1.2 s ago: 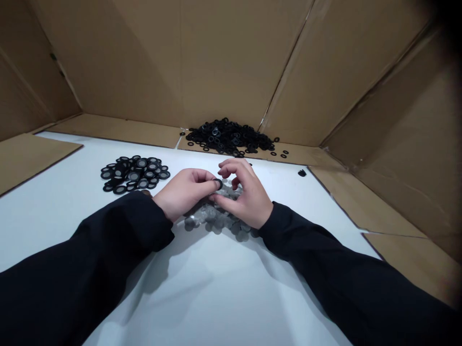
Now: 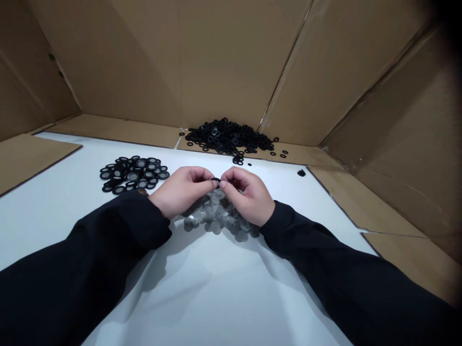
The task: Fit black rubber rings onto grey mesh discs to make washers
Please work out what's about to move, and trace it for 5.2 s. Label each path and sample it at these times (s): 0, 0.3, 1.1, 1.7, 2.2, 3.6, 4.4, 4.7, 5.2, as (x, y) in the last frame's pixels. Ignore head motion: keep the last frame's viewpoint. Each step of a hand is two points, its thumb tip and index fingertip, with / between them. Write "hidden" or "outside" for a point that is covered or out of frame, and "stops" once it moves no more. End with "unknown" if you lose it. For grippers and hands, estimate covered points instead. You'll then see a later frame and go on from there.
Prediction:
right hand: (222, 185)/(223, 187) (220, 185)/(222, 189) (222, 188)/(220, 177) (221, 193)/(212, 181) (221, 193)/(213, 182) (219, 197)/(215, 178) (224, 172)/(223, 192) (229, 171)/(225, 186) (223, 178)/(225, 186)

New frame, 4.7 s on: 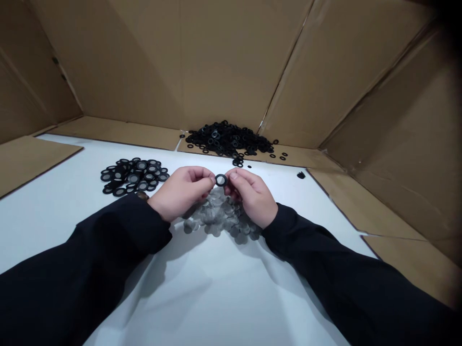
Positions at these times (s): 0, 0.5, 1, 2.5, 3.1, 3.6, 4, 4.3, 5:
left hand: (218, 183)/(215, 188) (219, 181)/(214, 188) (218, 182)/(214, 189) (221, 180)/(214, 191) (221, 178)/(214, 187) (219, 179)/(213, 187) (178, 164)/(176, 175) (156, 167)/(148, 173) (161, 175)/(160, 167)
right hand: (230, 173)/(226, 188) (224, 180)/(226, 188) (223, 181)/(224, 187) (224, 179)/(229, 189) (224, 179)/(226, 188) (223, 179)/(226, 189) (225, 183)/(225, 186) (229, 182)/(227, 177) (240, 174)/(238, 171)

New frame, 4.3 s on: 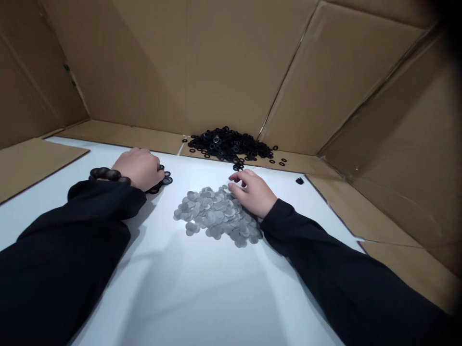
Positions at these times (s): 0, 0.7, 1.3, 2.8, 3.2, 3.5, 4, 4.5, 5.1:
black rubber ring: hidden hidden (247, 177) (216, 184) (212, 177) (212, 181) (211, 182) (211, 182) (205, 181)
left hand: (163, 170)/(154, 175) (166, 177)/(165, 170) (195, 191)/(198, 186) (220, 180)/(216, 187) (219, 180)/(213, 183) (217, 178)/(211, 185) (214, 181)/(211, 183) (214, 180)/(210, 184) (206, 179)/(204, 183)
right hand: (231, 185)/(229, 180) (242, 178)/(239, 175) (241, 178)/(237, 174) (224, 187)/(221, 183) (224, 198)/(223, 200) (224, 194)/(223, 198) (225, 193)/(222, 194) (222, 204)/(222, 203) (231, 171)/(229, 164)

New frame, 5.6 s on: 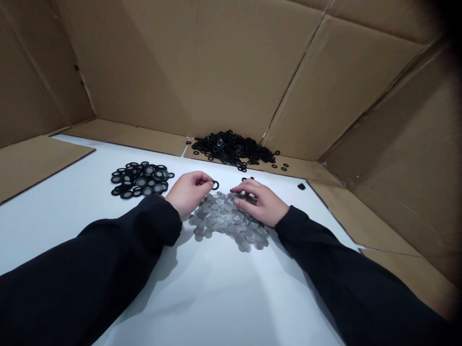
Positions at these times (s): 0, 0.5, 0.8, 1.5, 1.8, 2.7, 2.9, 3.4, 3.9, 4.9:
black rubber ring: (215, 185) (219, 186) (220, 188) (231, 190) (230, 192) (230, 193) (232, 192) stops
grey mesh disc: hidden hidden (233, 206) (233, 191) (230, 194) (232, 194) (233, 194) (232, 190) stops
left hand: (216, 183)/(214, 186) (221, 185)/(218, 187) (224, 186)/(220, 189) (237, 194)/(236, 198) (229, 195)/(232, 198) (233, 198)/(233, 202) (233, 197)/(233, 203) (236, 187)/(232, 197) (237, 186)/(233, 198) (232, 191)/(227, 198)
right hand: (235, 202)/(230, 194) (235, 203)/(236, 202) (233, 209)/(234, 206) (232, 192)/(238, 190) (233, 187)/(232, 193) (233, 194)/(235, 198) (237, 190)/(237, 195) (235, 189)/(233, 197) stops

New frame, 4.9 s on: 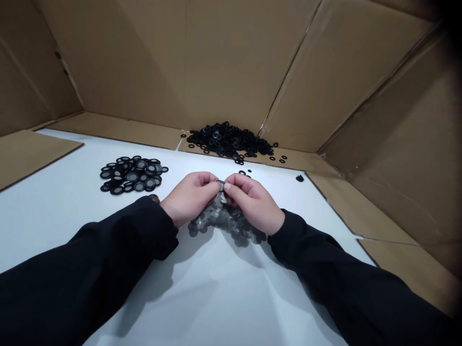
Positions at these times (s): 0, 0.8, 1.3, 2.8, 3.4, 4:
right hand: (223, 186)/(225, 193) (224, 183)/(226, 183) (223, 190)/(225, 191) (221, 190)/(224, 192) (220, 188)/(223, 190) (222, 184)/(226, 187)

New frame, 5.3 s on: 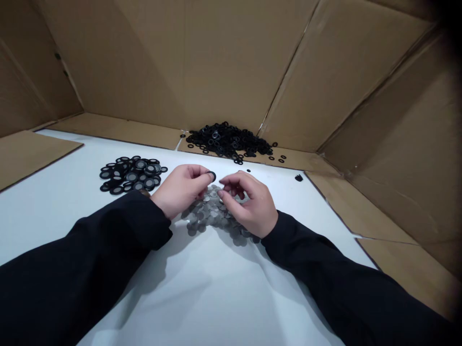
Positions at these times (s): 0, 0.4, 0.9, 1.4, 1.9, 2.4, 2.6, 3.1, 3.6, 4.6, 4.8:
black rubber ring: (240, 174) (240, 174) (240, 174) (240, 180) (227, 186) (209, 188) (208, 189) (211, 188) (216, 187) stops
grey mesh disc: hidden hidden hidden hidden hidden hidden (224, 198) (221, 190) (219, 190) stops
left hand: (217, 179)/(211, 188) (214, 171)/(209, 183) (163, 164)/(168, 159) (150, 167)/(152, 167) (217, 186)/(218, 188) (214, 184)/(210, 191) (213, 186)/(211, 190) (217, 187)/(215, 192) (222, 190)/(221, 194) stops
right hand: (223, 193)/(218, 184) (222, 198)/(214, 198) (241, 181)/(242, 170) (241, 181)/(241, 177) (230, 190)/(228, 182) (225, 201)/(221, 196) (225, 199)/(226, 200) (220, 192)/(221, 192) (218, 191)/(223, 192) (221, 189)/(219, 192) (221, 188)/(219, 189)

